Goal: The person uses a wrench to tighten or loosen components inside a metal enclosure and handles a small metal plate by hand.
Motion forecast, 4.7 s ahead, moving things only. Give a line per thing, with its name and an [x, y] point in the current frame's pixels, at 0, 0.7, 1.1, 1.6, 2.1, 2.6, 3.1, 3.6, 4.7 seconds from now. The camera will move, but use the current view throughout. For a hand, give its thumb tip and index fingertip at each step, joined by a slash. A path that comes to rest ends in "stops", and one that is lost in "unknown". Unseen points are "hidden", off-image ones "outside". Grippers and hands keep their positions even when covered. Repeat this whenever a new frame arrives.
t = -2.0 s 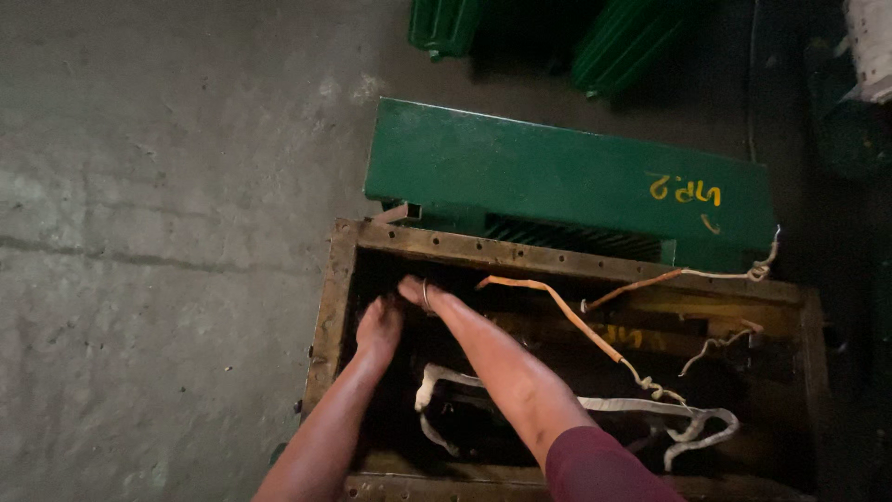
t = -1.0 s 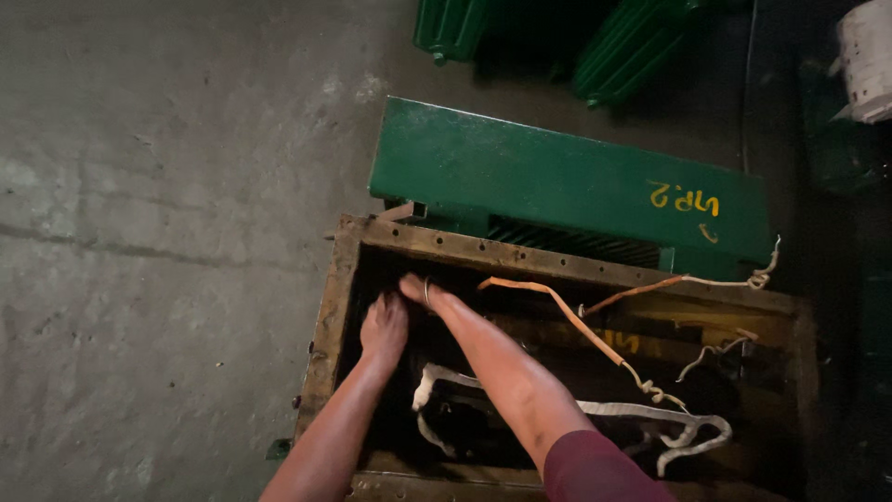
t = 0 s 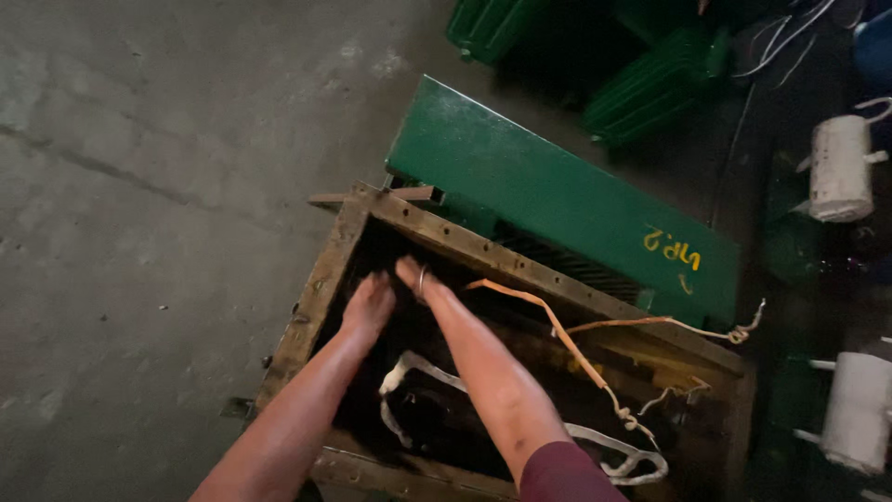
left hand: [387, 290]/[386, 272] [387, 296]/[386, 275] [384, 305]/[384, 285] [376, 291]/[376, 273] [384, 295]/[382, 276] [379, 304]/[382, 287] [375, 298]/[378, 283] [370, 282]/[383, 281] [386, 292]/[380, 277]
right hand: [382, 268]/[381, 275] [384, 264]/[382, 271] [383, 264]/[382, 270] [383, 257]/[380, 264] [386, 255]/[382, 261] stops

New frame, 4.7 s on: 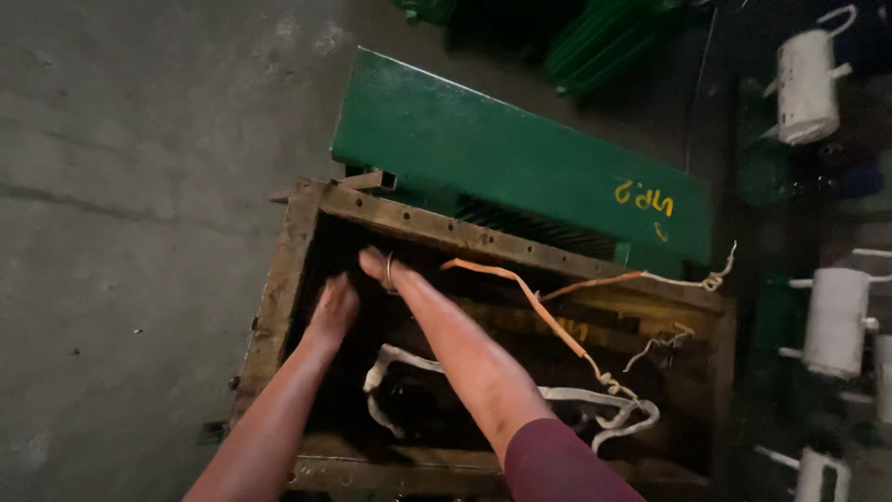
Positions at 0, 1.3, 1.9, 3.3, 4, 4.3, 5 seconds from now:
left hand: [360, 286]/[352, 271] [342, 283]/[355, 281] [329, 308]/[329, 310] [347, 294]/[346, 284] [355, 285]/[347, 285] [364, 293]/[362, 302] [346, 274]/[341, 266]
right hand: [344, 250]/[341, 254] [346, 242]/[339, 243] [340, 249]/[335, 251] [346, 255]/[351, 266] [352, 250]/[355, 259] [360, 261]/[363, 268] [353, 254]/[354, 261]

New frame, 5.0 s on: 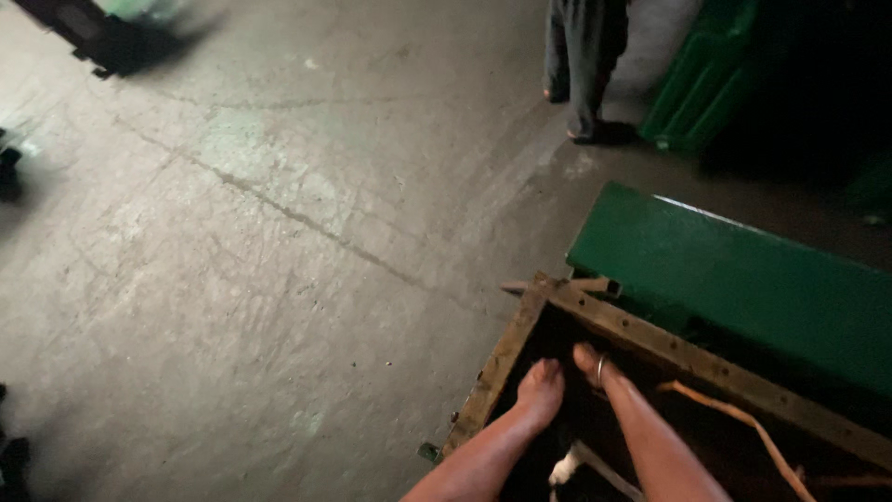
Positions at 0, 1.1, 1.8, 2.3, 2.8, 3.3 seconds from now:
small dark metal nut with washer: hidden hidden [566, 424] [520, 482] [531, 501] hidden
left hand: [559, 368]/[556, 360] [550, 379]/[549, 368] [568, 431]/[557, 422] [515, 481]/[530, 480] [541, 480]/[550, 486] [549, 401]/[550, 427]

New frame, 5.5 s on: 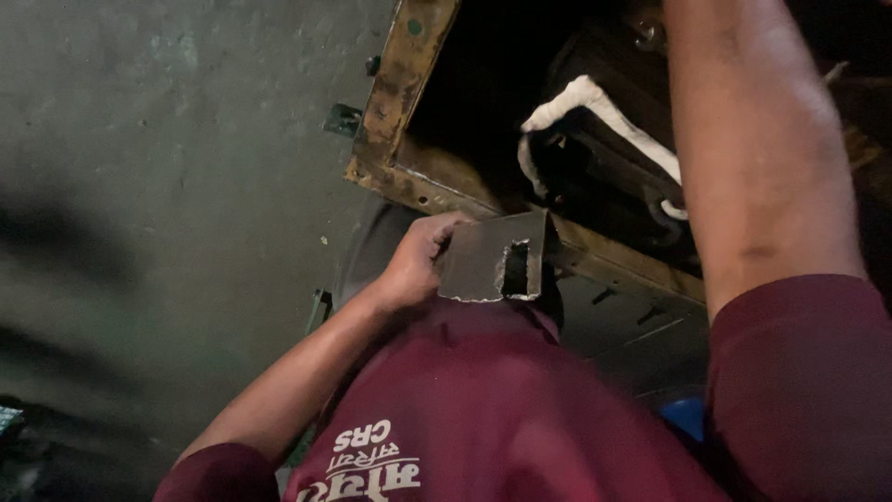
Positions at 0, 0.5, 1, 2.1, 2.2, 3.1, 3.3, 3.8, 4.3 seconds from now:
small slotted metal plate: [493, 257] [467, 265] [448, 184] hidden hidden hidden hidden hidden hidden
left hand: [478, 259]/[482, 240] [455, 267]/[460, 249] [430, 209]/[432, 220] [435, 123]/[383, 68] [436, 119]/[385, 65] [435, 109]/[384, 42] stops

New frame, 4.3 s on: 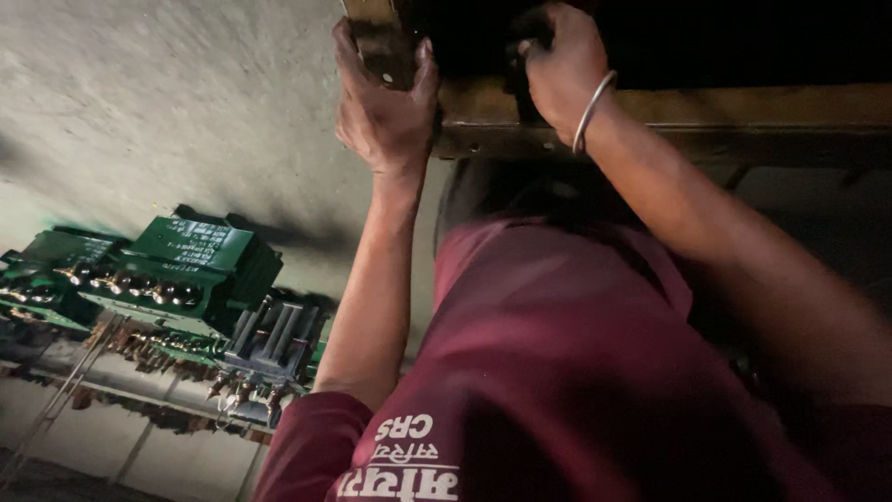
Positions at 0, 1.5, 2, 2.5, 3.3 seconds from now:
dark metal wrench: [530, 31] [544, 34] [557, 46] hidden hidden
left hand: [427, 46]/[339, 17] [424, 52]/[354, 20] [416, 75]/[384, 69] [480, 176]/[483, 166] [389, 203]/[416, 177]
right hand: [526, 39]/[519, 19] [544, 49]/[545, 16] [563, 49]/[567, 36] [545, 70]/[548, 74] [583, 47]/[592, 51]

